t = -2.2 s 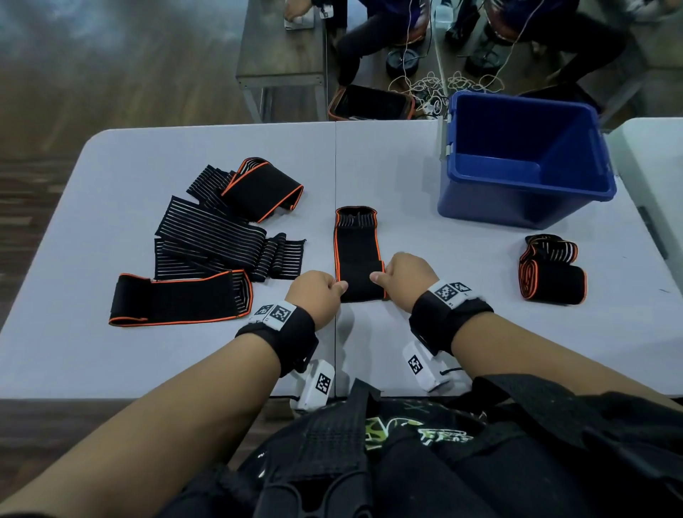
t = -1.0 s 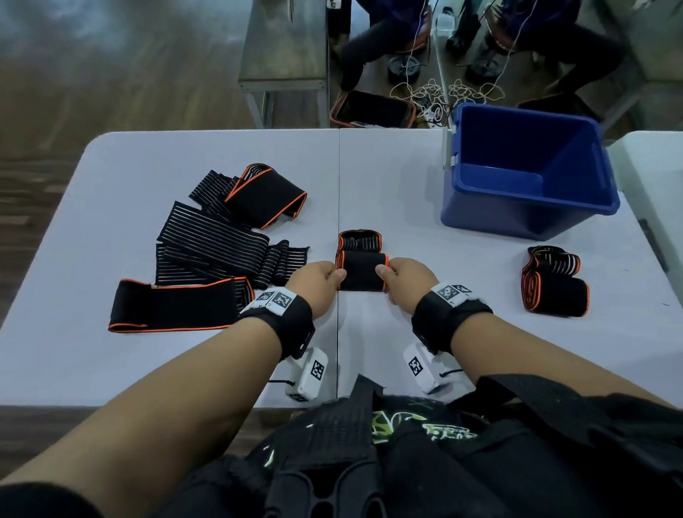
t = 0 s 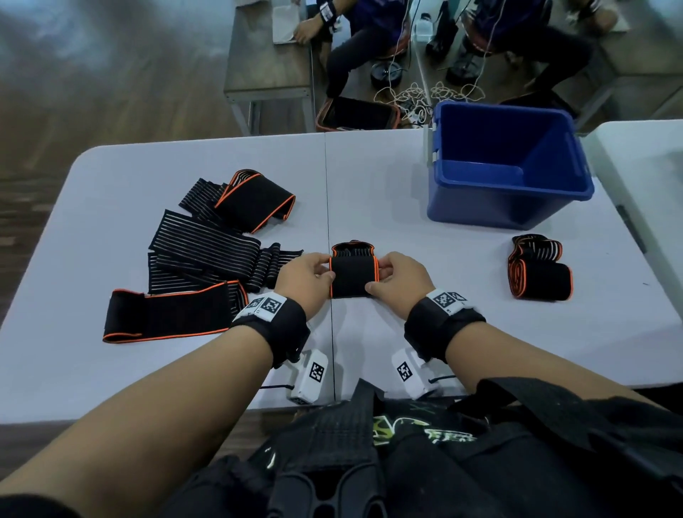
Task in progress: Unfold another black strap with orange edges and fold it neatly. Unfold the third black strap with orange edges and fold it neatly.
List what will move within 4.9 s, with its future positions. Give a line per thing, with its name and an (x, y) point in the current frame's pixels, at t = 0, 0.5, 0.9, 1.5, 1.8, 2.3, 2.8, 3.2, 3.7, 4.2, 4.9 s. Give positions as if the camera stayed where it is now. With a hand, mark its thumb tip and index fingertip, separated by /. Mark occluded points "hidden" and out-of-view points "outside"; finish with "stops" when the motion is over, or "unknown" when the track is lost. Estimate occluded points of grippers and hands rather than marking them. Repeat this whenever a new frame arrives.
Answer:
black strap with orange edges: (353, 270) (464, 273) (481, 277) (476, 270) stops
black strap with orange edges: (174, 313) (174, 313) (174, 313) (174, 313) (173, 316) (148, 319) (138, 312) (120, 306) (122, 301) (118, 188) (266, 110)
black strap with orange edges: (255, 201) (255, 201) (255, 201) (255, 201) (255, 201) (255, 201) (257, 201) (256, 193) (250, 179) (249, 105) (367, 128)
left hand: (330, 271)/(331, 258) (452, 287)/(448, 267) (461, 292)/(459, 273) (261, 277)/(254, 277) (254, 319)/(225, 308) (196, 314)/(199, 307) (168, 310)/(173, 319) (160, 314)/(163, 305) (144, 242)/(145, 229) (41, 47)/(33, 16) outside
right hand: (370, 286)/(375, 271) (483, 294)/(491, 283) (513, 294)/(522, 284) (356, 297)/(358, 289) (325, 297)/(325, 291) (289, 239)/(292, 237) (240, 167)/(251, 176) (239, 159)/(245, 157) (239, 95)/(235, 98) outside/(227, 0) outside

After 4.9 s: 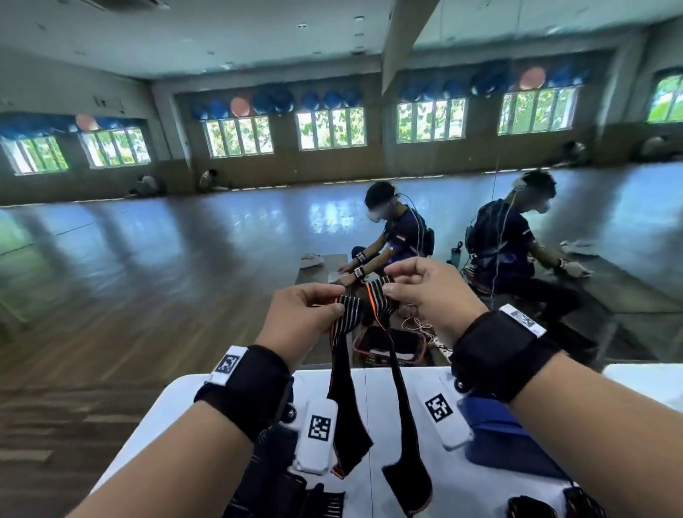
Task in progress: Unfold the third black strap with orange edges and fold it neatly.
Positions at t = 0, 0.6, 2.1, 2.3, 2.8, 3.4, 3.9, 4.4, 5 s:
black strap with orange edges: (344, 390) (398, 381) (395, 387) (409, 389) (399, 396) (393, 385) (397, 473) outside (380, 508)
black strap with orange edges: (403, 401) (409, 376) (408, 389) (418, 386) (404, 397) (396, 385) (400, 474) outside (382, 508)
left hand: (341, 309)/(346, 294) (384, 295)/(382, 278) (379, 295)/(388, 277) (380, 298)/(390, 290) (379, 330)/(390, 322) (379, 341)/(375, 312) (377, 401)/(376, 376) (361, 447)/(368, 426) outside
right hand: (385, 290)/(386, 276) (420, 297)/(422, 278) (407, 327)/(417, 292) (424, 312)/(436, 303) (414, 319)/(408, 312) (401, 394)/(393, 384) outside outside outside

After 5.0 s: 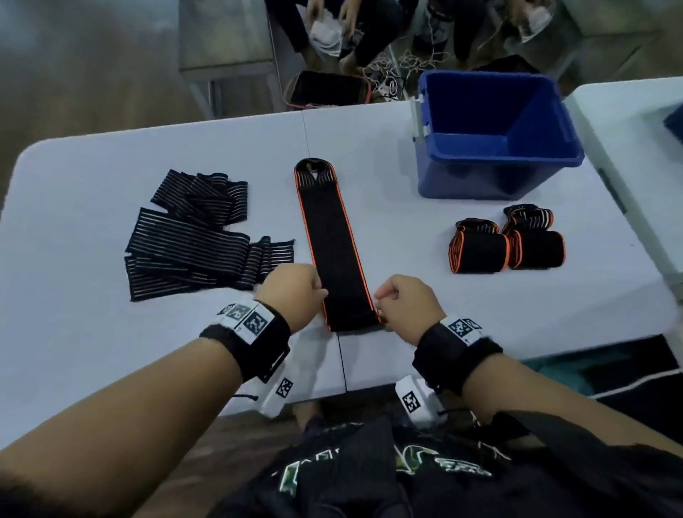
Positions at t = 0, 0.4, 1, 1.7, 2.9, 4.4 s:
left hand: (322, 287)/(317, 292) (303, 317)/(316, 299) (319, 309)/(318, 331) (322, 309)/(325, 311) (323, 298)/(322, 303) (325, 289)/(323, 285)
right hand: (387, 302)/(374, 303) (384, 315)/(370, 309) (359, 303)/(380, 318) (354, 303)/(352, 299) (364, 299)/(368, 293) (355, 287)/(358, 290)

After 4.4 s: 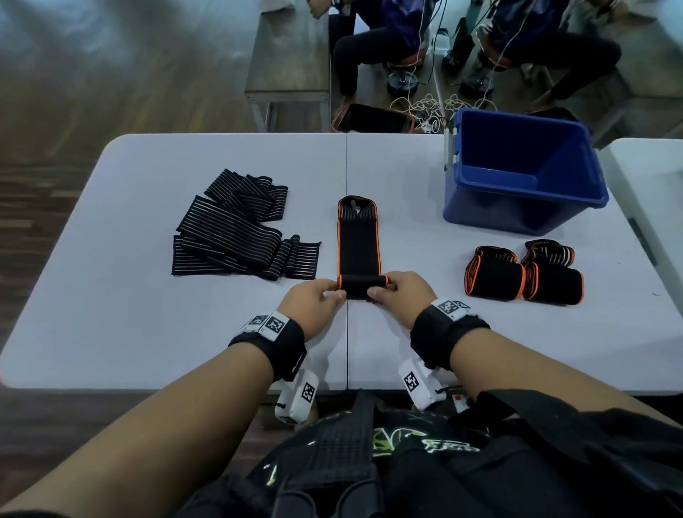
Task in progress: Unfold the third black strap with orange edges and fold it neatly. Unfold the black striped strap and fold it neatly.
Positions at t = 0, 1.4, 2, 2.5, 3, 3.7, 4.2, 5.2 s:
black strap with orange edges: (360, 251) (360, 262) (365, 270) (410, 268) (434, 267) stops
black strap with orange edges: (360, 251) (360, 262) (365, 270) (410, 268) (434, 267) stops
black striped strap: (240, 236) (240, 236) (240, 236) (240, 236) (240, 236) (240, 239) (235, 263) (256, 299)
black striped strap: (202, 258) (202, 258) (202, 258) (202, 258) (202, 258) (202, 258) (202, 258) (225, 265)
left hand: (341, 289)/(341, 287) (346, 297)/(343, 256) (343, 269)/(337, 263) (390, 268)/(387, 263) (411, 269)/(409, 260) (272, 266)/(266, 258) (261, 292)/(258, 292) (174, 269)/(181, 253)
right hand: (370, 292)/(372, 295) (375, 299)/(371, 274) (380, 257)/(397, 288) (429, 290)/(437, 277) (452, 290)/(461, 278) (350, 276)/(352, 275) (306, 285)/(303, 281) (298, 320)/(296, 305)

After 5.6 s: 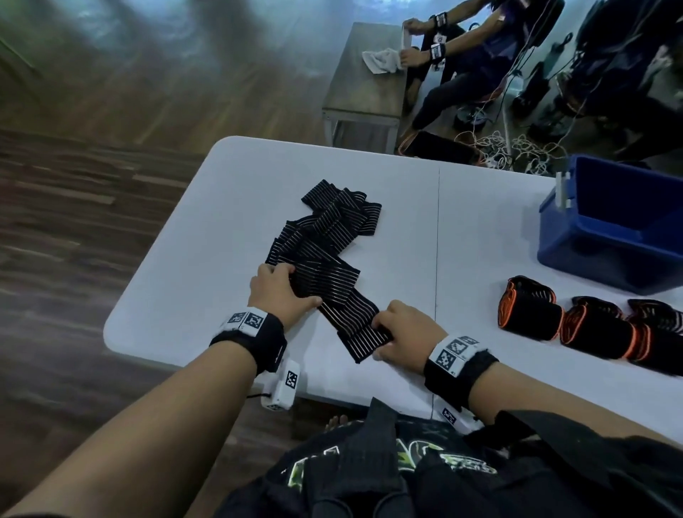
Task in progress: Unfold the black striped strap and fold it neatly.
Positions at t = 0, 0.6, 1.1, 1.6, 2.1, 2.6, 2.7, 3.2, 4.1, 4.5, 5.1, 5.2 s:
black striped strap: (350, 313) (333, 297) (352, 166) (443, 103) (396, 118) (417, 131) (413, 129) (419, 130) (424, 137) (420, 240) (432, 274) (431, 274)
black striped strap: (318, 278) (313, 266) (322, 161) (368, 126) (380, 141) (408, 154) (404, 153) (401, 152) (415, 157) (413, 248) (421, 280) (420, 281)
left hand: (320, 296)/(291, 269) (286, 245)/(291, 235) (312, 67)/(322, 47) outside outside outside outside outside (421, 51)/outside (418, 124)/(427, 97) (440, 188)/(442, 166) (440, 191)/(440, 162)
right hand: (371, 350)/(371, 323) (375, 301)/(376, 302) (403, 113)/(394, 87) outside outside outside outside outside (408, 219)/(415, 176) (424, 339)/(423, 302) (431, 352)/(438, 337) (430, 353)/(439, 336)

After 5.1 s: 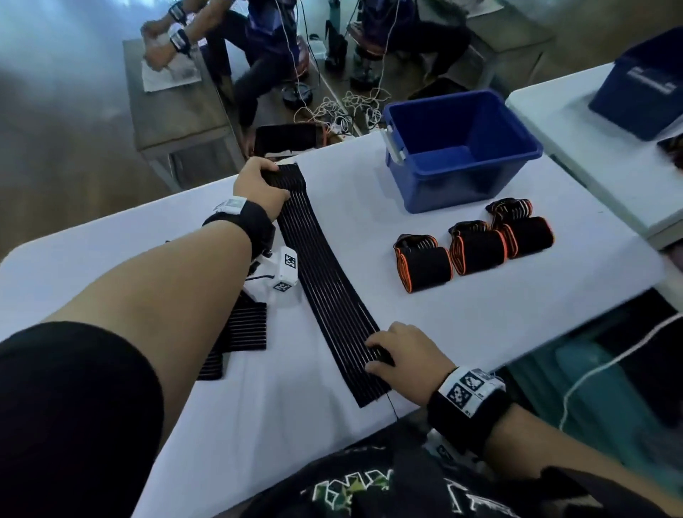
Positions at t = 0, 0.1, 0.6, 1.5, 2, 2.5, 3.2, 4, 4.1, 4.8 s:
black striped strap: (326, 284) (325, 284) (329, 291) (340, 294) (345, 305) (339, 317) (337, 316) (336, 313) (336, 313) (333, 304)
black striped strap: (326, 284) (325, 284) (329, 291) (340, 294) (345, 305) (339, 317) (337, 316) (336, 313) (336, 313) (333, 304)
left hand: (288, 194)/(277, 172) (291, 196)/(274, 168) (285, 212)/(268, 193) (347, 371)/(344, 354) (390, 430)/(364, 380) (368, 433)/(359, 409) (359, 394)/(349, 384) (371, 411)/(353, 391) (369, 415)/(353, 384) (339, 371)/(323, 367)
right hand: (364, 360)/(364, 338) (364, 361)/(364, 336) (372, 351)/(372, 321) (389, 349)/(381, 331) (412, 412)/(393, 372) (402, 405)/(386, 381) (387, 383)/(397, 383) (389, 399)/(374, 376) (391, 390)/(375, 376) (369, 348)/(374, 331)

